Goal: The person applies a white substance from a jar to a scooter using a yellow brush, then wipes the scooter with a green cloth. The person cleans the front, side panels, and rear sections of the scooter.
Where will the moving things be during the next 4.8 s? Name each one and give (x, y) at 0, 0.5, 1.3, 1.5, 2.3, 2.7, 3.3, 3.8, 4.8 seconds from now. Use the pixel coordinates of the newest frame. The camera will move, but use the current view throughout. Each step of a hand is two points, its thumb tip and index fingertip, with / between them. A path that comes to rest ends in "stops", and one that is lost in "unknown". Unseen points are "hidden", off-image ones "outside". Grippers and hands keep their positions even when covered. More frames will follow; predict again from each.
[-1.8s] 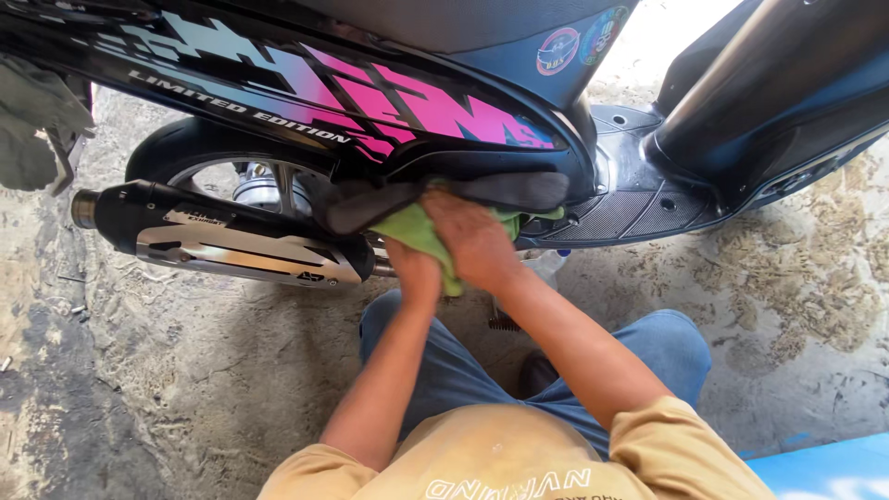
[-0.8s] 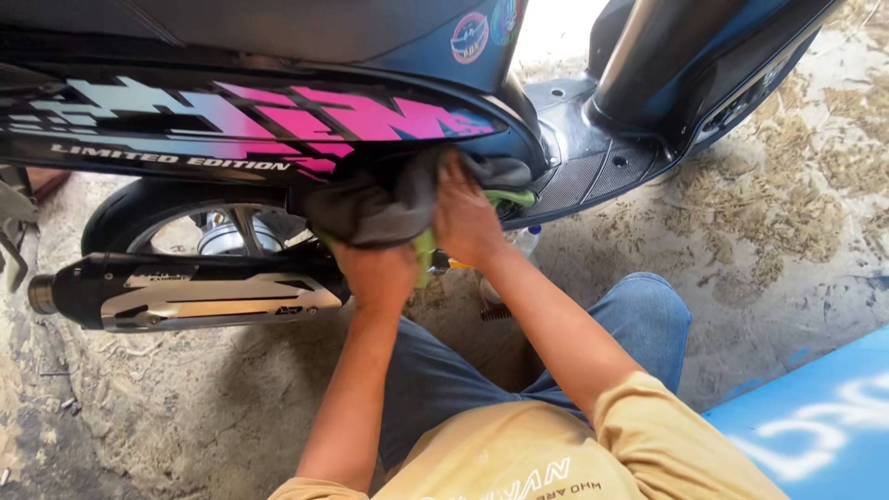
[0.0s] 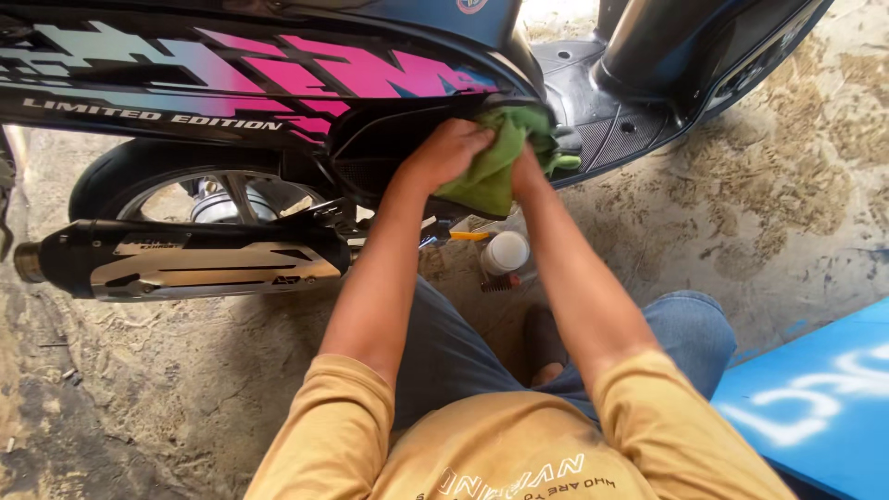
green and grey microfiber cloth: (500, 157) (502, 160) (517, 211) (541, 218) (503, 224) (472, 205) (466, 208) (542, 185) (539, 173)
left hand: (494, 128)/(500, 144) (474, 150)/(469, 147) (484, 241)/(478, 219) (497, 243)/(492, 223) (452, 233)/(402, 226) (406, 190)/(341, 211) (394, 214)/(348, 214) (514, 186)/(464, 165) (533, 204)/(487, 184)
right hand: (500, 131)/(493, 121) (498, 174)/(502, 145) (524, 239)/(533, 202) (530, 238)/(547, 202) (517, 238)/(514, 207) (473, 229)/(465, 188) (468, 229)/(447, 197) (548, 206)/(537, 183) (549, 158)/(568, 103)

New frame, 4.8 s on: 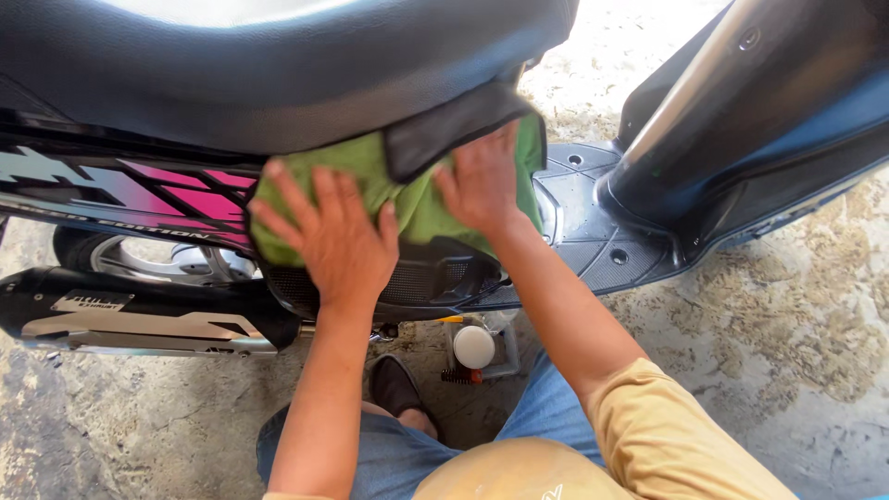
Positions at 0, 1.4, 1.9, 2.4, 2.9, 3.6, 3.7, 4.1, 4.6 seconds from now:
green and grey microfiber cloth: (400, 181) (460, 183) (483, 187) (497, 184) (500, 194) (488, 206) (484, 194) (430, 199) (410, 194)
left hand: (389, 213)/(340, 185) (447, 223)/(456, 172) (458, 243)/(473, 197) (466, 232)/(451, 228) (457, 238)/(443, 214) (436, 211)/(414, 238) (433, 200)/(413, 232) (306, 206)/(340, 201) (281, 217)/(296, 215)
right hand: (418, 166)/(436, 109) (489, 146)/(490, 123) (480, 151)/(482, 131) (488, 151)/(497, 120) (480, 187)/(503, 149) (461, 197)/(502, 147) (461, 227)/(504, 156) (402, 216)/(401, 155) (368, 206)/(346, 168)

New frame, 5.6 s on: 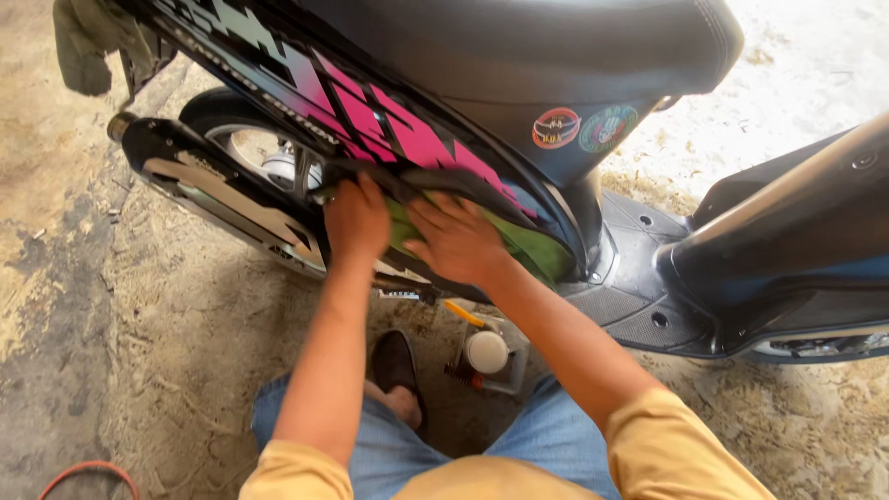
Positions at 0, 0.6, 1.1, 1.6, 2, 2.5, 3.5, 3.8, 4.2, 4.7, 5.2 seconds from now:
green and grey microfiber cloth: (444, 225) (440, 202) (462, 237) (475, 229) (492, 189) (467, 168) (427, 151) (434, 158) (399, 180) (434, 157) (445, 172)
left hand: (367, 172)/(363, 190) (354, 158)/(368, 173) (379, 208)/(395, 207) (358, 178)/(383, 169) (410, 126)/(372, 113) (403, 154)/(403, 133) (275, 70)/(314, 56) (291, 95)/(325, 79) (241, 139)/(283, 121) (395, 155)/(399, 151) (369, 160)/(376, 162)
right hand: (410, 244)/(410, 206) (409, 224)/(403, 183) (436, 263)/(437, 223) (446, 247)/(452, 199) (482, 210)/(491, 155) (447, 190)/(470, 133) (424, 156)/(421, 111) (358, 143)/(373, 97) (329, 181)/(337, 133) (359, 157)/(354, 97) (368, 171)/(378, 112)

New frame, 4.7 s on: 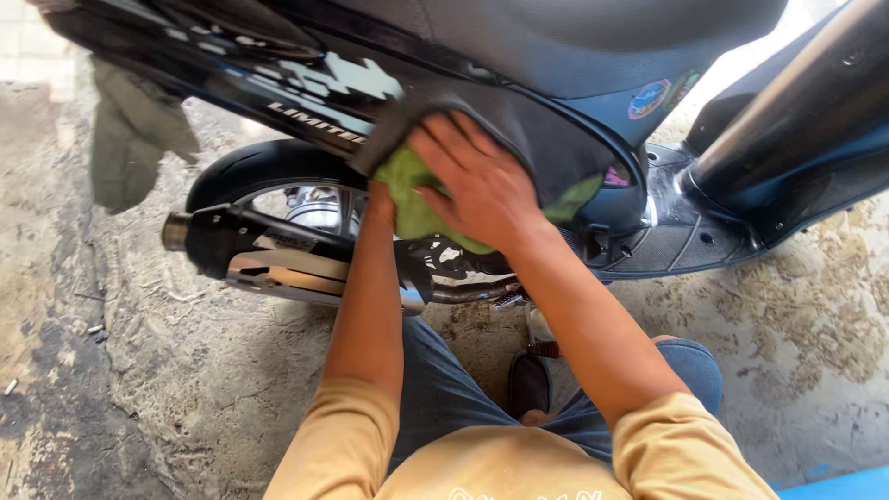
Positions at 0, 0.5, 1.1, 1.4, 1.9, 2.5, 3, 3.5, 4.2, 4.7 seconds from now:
green and grey microfiber cloth: (472, 169) (489, 184) (491, 208) (491, 204) (495, 217) (483, 209) (471, 219) (462, 229) (477, 240) (448, 238)
left hand: (416, 168)/(416, 161) (393, 179)/(397, 178) (399, 202)/(415, 189) (385, 210)/(378, 206) (420, 183)/(424, 175) (387, 179)/(414, 175) (383, 195)/(408, 180) (393, 206)/(397, 194) (432, 224)/(418, 194) (389, 211)/(390, 207)
right hand: (422, 194)/(415, 135) (433, 207)/(440, 145) (435, 217)/(447, 150) (427, 220)/(437, 158) (444, 239)/(423, 206) (445, 215)/(422, 192) (435, 234)/(424, 196) (456, 266)/(461, 230) (466, 273)/(460, 233) (474, 280)/(474, 257)

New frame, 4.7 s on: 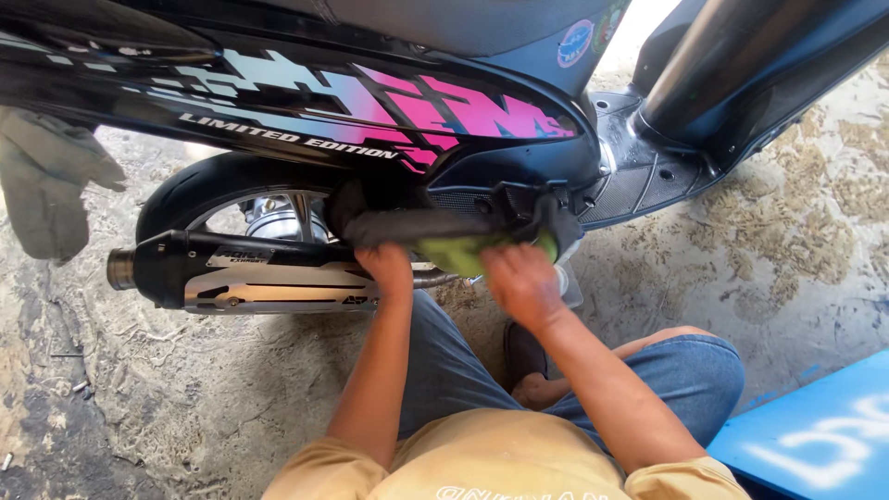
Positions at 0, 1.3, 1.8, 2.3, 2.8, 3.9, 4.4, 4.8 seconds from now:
green and grey microfiber cloth: (451, 236) (446, 241) (442, 228) (444, 233) (462, 258) (343, 258) (421, 271) (456, 255)
left hand: (389, 221)/(389, 216) (374, 222)/(407, 209) (399, 214)/(427, 199) (446, 244)/(434, 218) (398, 243)/(394, 230) (295, 267)/(302, 226) (473, 255)/(469, 251) (504, 257)/(500, 237)
right hand: (484, 272)/(480, 249) (489, 233)/(482, 224) (468, 243)/(458, 196) (456, 240)/(447, 199) (508, 278)/(503, 275) (429, 316)/(420, 283) (466, 270)/(470, 252) (471, 291)/(487, 261)

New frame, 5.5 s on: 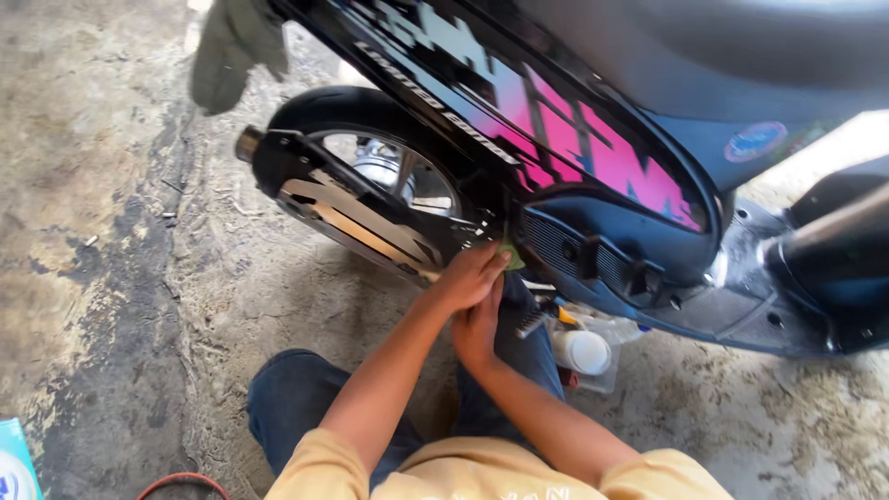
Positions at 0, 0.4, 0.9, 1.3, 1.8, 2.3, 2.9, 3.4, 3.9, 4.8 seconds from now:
green and grey microfiber cloth: (508, 257) (274, 182) (265, 124) (282, 141) (254, 115) (280, 93) (329, 87) (356, 154) (167, 92) (295, 196)
left hand: (500, 255)/(501, 244) (142, 171)/(172, 132) (176, 102)/(140, 79) (270, 160)/(231, 146) (233, 126)/(219, 114) (252, 59)/(257, 74) (296, 89)/(313, 90) (352, 197)/(362, 203) (121, 105)/(160, 95) (208, 156)/(205, 150)
right hand: (466, 299)/(483, 270) (351, 254)/(368, 198) (231, 129)/(229, 64) (313, 177)/(330, 137) (279, 151)/(298, 109) (332, 114)/(339, 134) (354, 111)/(363, 131) (353, 145)/(362, 160) (224, 111)/(235, 103) (415, 201)/(425, 179)

